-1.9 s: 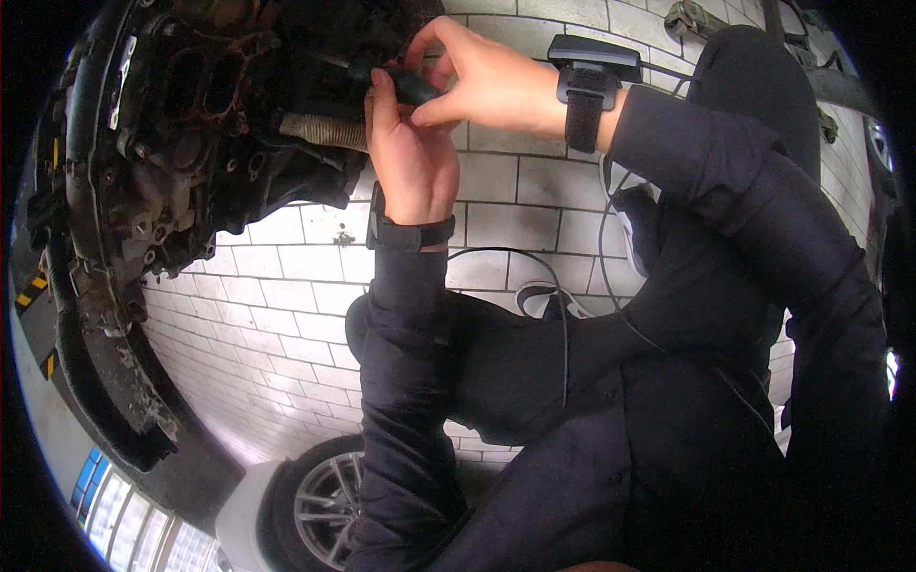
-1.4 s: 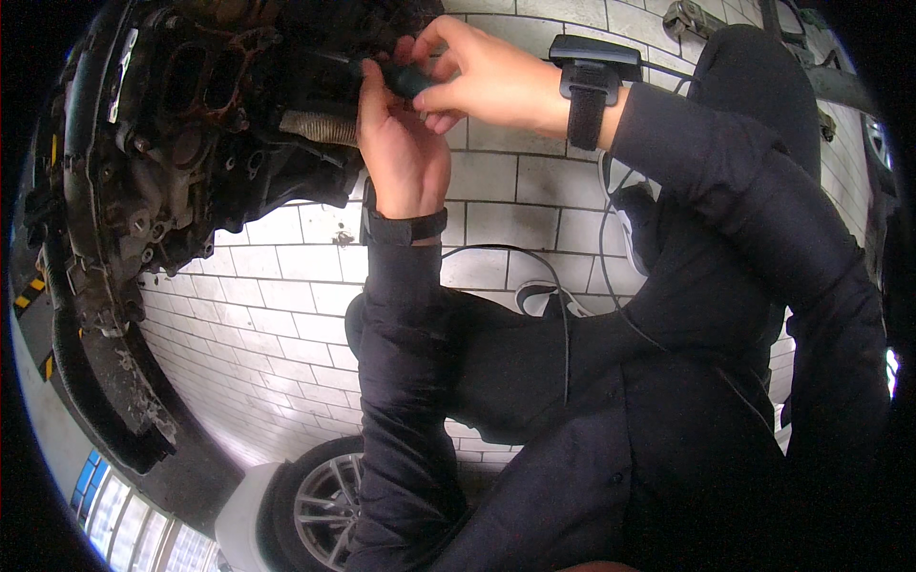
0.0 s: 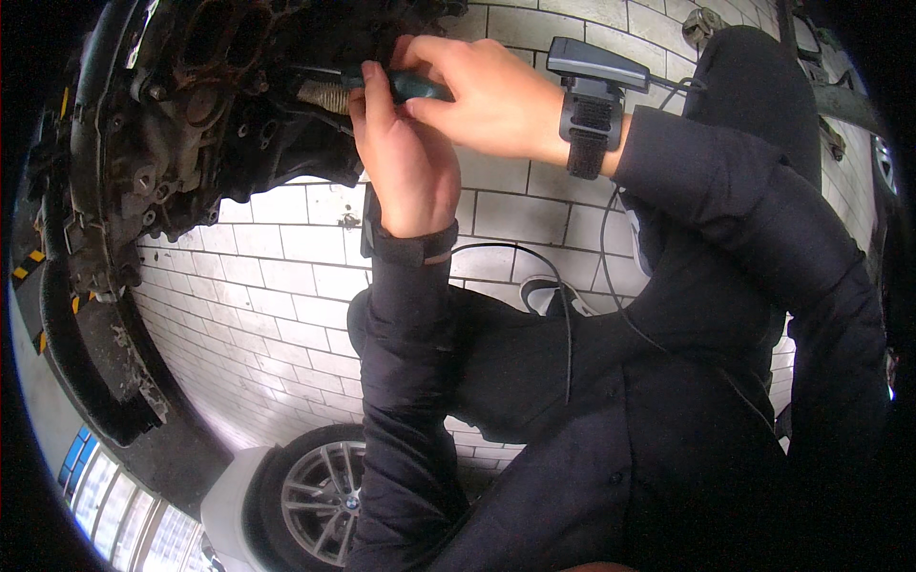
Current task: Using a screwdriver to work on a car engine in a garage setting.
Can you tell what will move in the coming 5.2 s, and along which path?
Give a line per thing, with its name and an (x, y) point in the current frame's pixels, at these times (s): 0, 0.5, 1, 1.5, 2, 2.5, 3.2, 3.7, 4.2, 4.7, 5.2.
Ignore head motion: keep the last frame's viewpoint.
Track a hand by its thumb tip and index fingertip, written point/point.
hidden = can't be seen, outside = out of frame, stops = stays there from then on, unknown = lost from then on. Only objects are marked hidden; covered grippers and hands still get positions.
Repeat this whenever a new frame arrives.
green-handled screwdriver: (372, 79) (369, 83) (364, 93) (363, 96) (363, 98) (387, 98) (375, 97) (371, 96) stops
left hand: (361, 76)/(395, 56) (359, 79)/(388, 55) (350, 89)/(384, 66) (351, 95)/(390, 71) (353, 99)/(391, 73) (375, 94)/(417, 77) (363, 92)/(402, 79) (361, 100)/(399, 72) (362, 99)/(392, 80) stops
right hand: (418, 102)/(407, 68) (408, 106)/(405, 71) (398, 126)/(422, 102) (404, 132)/(427, 109) (403, 134)/(432, 130) (431, 143)/(453, 126) (417, 134)/(441, 119) (415, 124)/(447, 114) (413, 133)/(437, 121) (407, 131)/(439, 116) (408, 128)/(437, 116)

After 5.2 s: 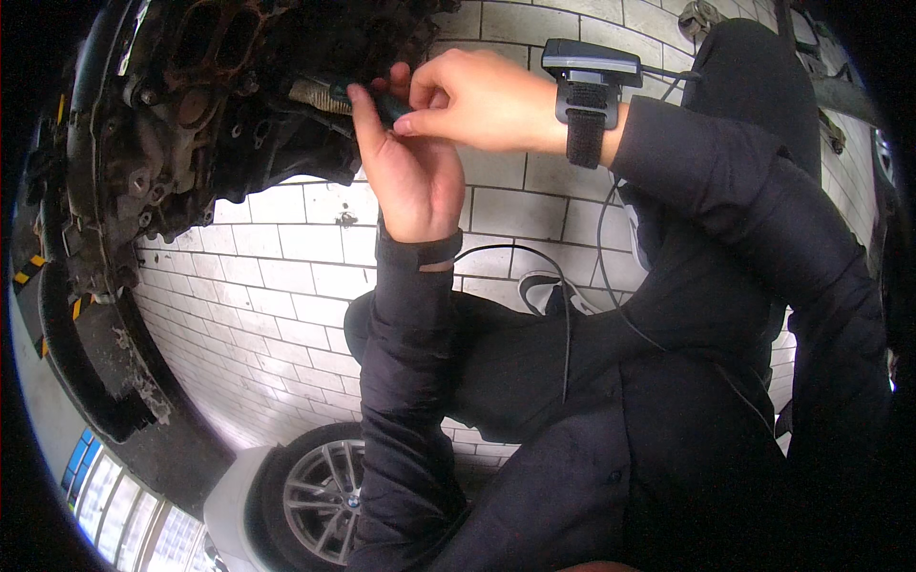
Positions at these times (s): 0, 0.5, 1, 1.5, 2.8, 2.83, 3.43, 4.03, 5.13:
green-handled screwdriver: (359, 97) (353, 96) (379, 120) (321, 163) (323, 157) (321, 156) (320, 158) (326, 176) (319, 146)
left hand: (348, 99)/(382, 74) (343, 101)/(377, 79) (355, 127)/(398, 96) (306, 167)/(341, 138) (308, 147)/(334, 129) (308, 147)/(334, 130) (304, 150)/(338, 131) (301, 158)/(338, 138) (296, 134)/(321, 111)
right hand: (399, 124)/(429, 112) (389, 139)/(426, 124) (451, 165)/(473, 139) (370, 198)/(389, 171) (362, 170)/(369, 185) (360, 170)/(366, 186) (350, 171)/(357, 192) (389, 207)/(400, 221) (369, 175)/(378, 176)

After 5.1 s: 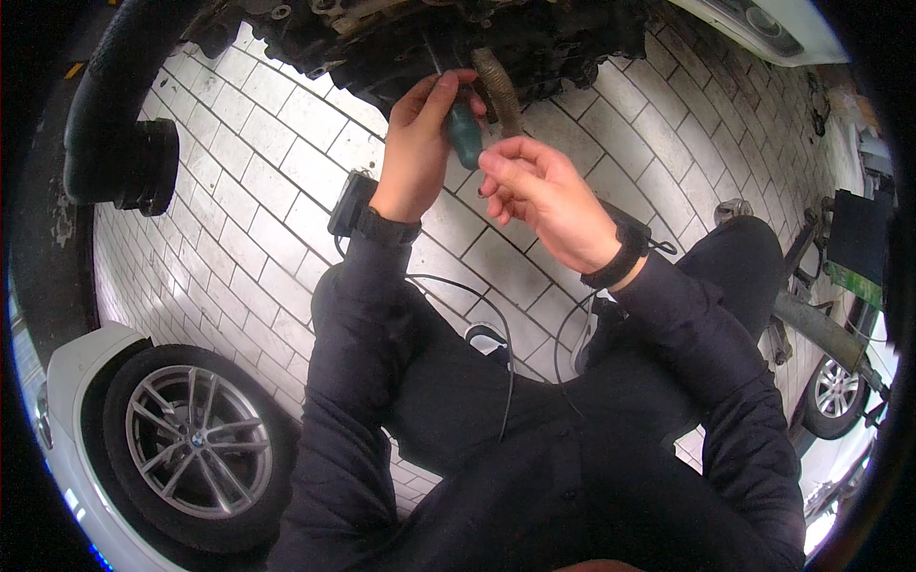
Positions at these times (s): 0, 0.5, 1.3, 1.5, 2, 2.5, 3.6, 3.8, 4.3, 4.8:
green-handled screwdriver: (452, 103) (459, 105) (452, 109) (453, 109) (452, 103) (438, 138) (395, 76) (402, 84) (408, 84) (476, 81)
left hand: (450, 79)/(475, 80) (451, 84)/(474, 86) (449, 82)/(467, 96) (450, 84)/(461, 94) (448, 78)/(472, 93) (444, 126)/(474, 125) (339, 46)/(429, 59) (351, 55)/(420, 96) (354, 61)/(426, 93) (458, 34)/(502, 99)
right hand: (490, 161)/(483, 166) (485, 152)/(467, 158) (481, 151)/(471, 167) (481, 160)/(470, 168) (476, 164)/(470, 166) (488, 252)/(480, 219) (443, 208)/(440, 228) (459, 190)/(443, 229) (455, 198)/(461, 220) (498, 254)/(515, 234)

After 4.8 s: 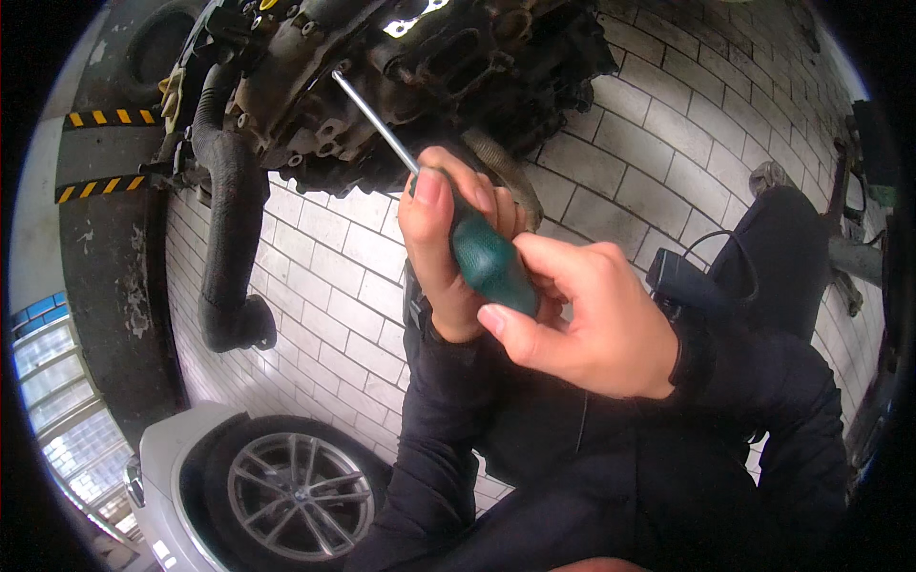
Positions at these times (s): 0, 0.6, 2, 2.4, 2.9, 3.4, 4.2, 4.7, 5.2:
green-handled screwdriver: (444, 203) (439, 175) (414, 179) (415, 191) (358, 238) (353, 240) (340, 232) stops
left hand: (414, 181)/(470, 206) (411, 144)/(468, 181) (348, 190)/(438, 188) (358, 193)/(433, 181) (320, 231)/(367, 228) (318, 231)/(365, 231) (306, 224)/(352, 223) (310, 228)/(367, 240) (298, 238)/(358, 230)
right hand: (493, 325)/(512, 302) (482, 276)/(514, 260) (475, 284)/(486, 269) (485, 317)/(483, 308) (406, 315)/(431, 315) (401, 314)/(427, 317) (372, 301)/(414, 315) (364, 296)/(405, 326) (363, 305)/(401, 332)

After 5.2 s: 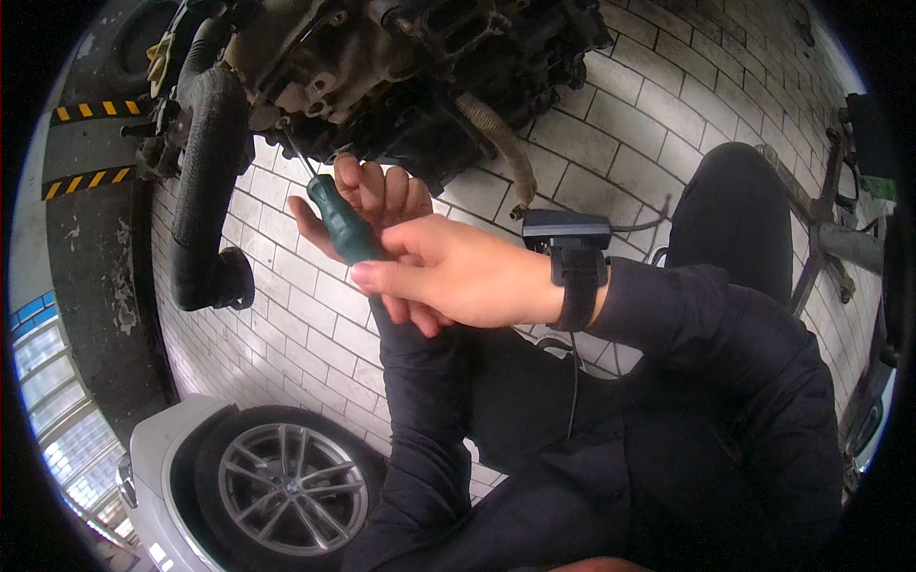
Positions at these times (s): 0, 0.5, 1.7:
green-handled screwdriver: (326, 196) (330, 196) (374, 209)
left hand: (284, 205)/(348, 193) (287, 199)/(341, 184) (348, 206)/(394, 215)
right hand: (353, 270)/(393, 301) (358, 266)/(396, 304) (425, 298)/(451, 288)

